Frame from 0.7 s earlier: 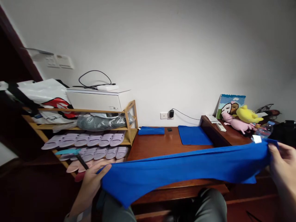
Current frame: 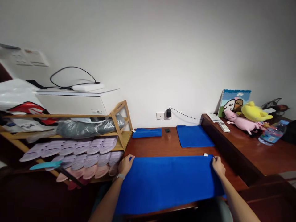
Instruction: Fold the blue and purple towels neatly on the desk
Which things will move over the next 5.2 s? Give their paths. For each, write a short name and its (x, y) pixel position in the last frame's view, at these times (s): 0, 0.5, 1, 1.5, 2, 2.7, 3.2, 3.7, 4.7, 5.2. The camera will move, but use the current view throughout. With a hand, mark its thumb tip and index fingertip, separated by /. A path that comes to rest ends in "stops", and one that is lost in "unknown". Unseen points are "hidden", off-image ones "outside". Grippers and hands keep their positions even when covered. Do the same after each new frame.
large blue towel: (171, 180) (171, 172) (173, 174) stops
left hand: (134, 156)/(134, 159) (136, 150)/(136, 152) (140, 162)/(139, 155) (140, 163)/(139, 155) (141, 161)/(138, 154) (176, 157)/(175, 150) (139, 159)/(137, 153) (136, 157)/(134, 152) (149, 168)/(148, 160) (140, 174)/(141, 165)
right hand: (214, 156)/(213, 158) (210, 151)/(210, 151) (195, 157)/(195, 152) (151, 160)/(152, 153) (201, 157)/(204, 152) (189, 154)/(188, 148) (204, 157)/(206, 151) (198, 154)/(199, 149) (191, 165)/(191, 158) (195, 167)/(196, 160)

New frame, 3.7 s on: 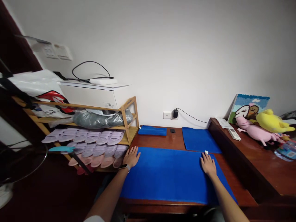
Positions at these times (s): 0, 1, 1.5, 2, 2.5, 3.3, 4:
left hand: (140, 152)/(139, 147) (152, 165)/(151, 157) (143, 170)/(145, 160) (138, 178)/(137, 167) (144, 172)/(145, 163) (137, 155)/(136, 148) (164, 157)/(164, 150)
right hand: (203, 157)/(204, 153) (194, 168)/(195, 161) (198, 171)/(200, 163) (197, 177)/(198, 167) (210, 176)/(210, 168) (211, 161)/(214, 156) (178, 159)/(178, 153)

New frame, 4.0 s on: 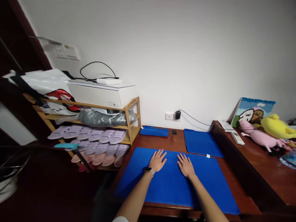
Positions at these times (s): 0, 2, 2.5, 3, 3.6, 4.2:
large blue towel: (175, 179) (170, 174) (171, 175) (149, 179) (145, 177) (141, 177)
right hand: (179, 161)/(179, 154) (213, 157)/(214, 159) (206, 146)/(205, 148) (144, 142)/(143, 142) (136, 151)/(135, 150) (135, 145)/(138, 144)

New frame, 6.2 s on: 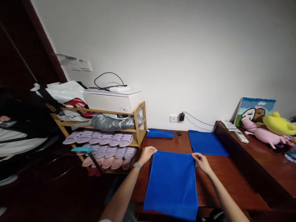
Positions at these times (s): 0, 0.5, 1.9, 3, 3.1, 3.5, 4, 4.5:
large blue towel: (173, 182) (172, 174) stops
left hand: (158, 149)/(156, 151) (158, 147)/(158, 149) (165, 157)/(164, 151) (171, 183)/(172, 172) (167, 185)/(166, 173) (170, 180)/(171, 169) (159, 186)/(156, 174) (170, 169)/(169, 161)
right hand: (192, 154)/(191, 156) (187, 150)/(184, 150) (179, 156)/(180, 150) (173, 181)/(173, 171) (179, 183)/(180, 173) (180, 179)/(181, 170) (189, 185)/(192, 175) (176, 168)/(177, 161)

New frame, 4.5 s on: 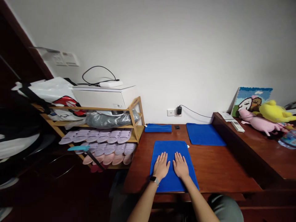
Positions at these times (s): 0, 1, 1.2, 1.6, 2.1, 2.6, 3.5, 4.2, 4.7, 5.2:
left hand: (169, 160)/(168, 153) (158, 147)/(157, 141) (163, 148)/(163, 142) (165, 153)/(164, 146) (168, 164)/(169, 155) (158, 171)/(156, 161) (159, 165)/(159, 155) (157, 150)/(156, 144) (160, 164)/(160, 155) (170, 168)/(171, 159)
right hand: (174, 159)/(175, 152) (182, 147)/(184, 142) (177, 148)/(178, 142) (176, 152)/(178, 146) (173, 164)/(173, 156) (189, 166)/(191, 159) (183, 163)/(184, 156) (182, 148)/(184, 143) (181, 165)/(182, 157) (173, 166)/(173, 158)

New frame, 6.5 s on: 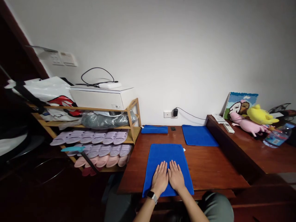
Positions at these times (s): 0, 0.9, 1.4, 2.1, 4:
large blue towel: (167, 168) (167, 168) (167, 168) (167, 168) (189, 167)
left hand: (167, 172)/(168, 163) (152, 165)/(151, 157) (162, 151)/(162, 145) (160, 158)/(159, 152) unknown
right hand: (169, 170)/(169, 162) (180, 162)/(182, 156) (171, 150)/(173, 145) (172, 163)/(173, 156) (211, 154)/(211, 154)

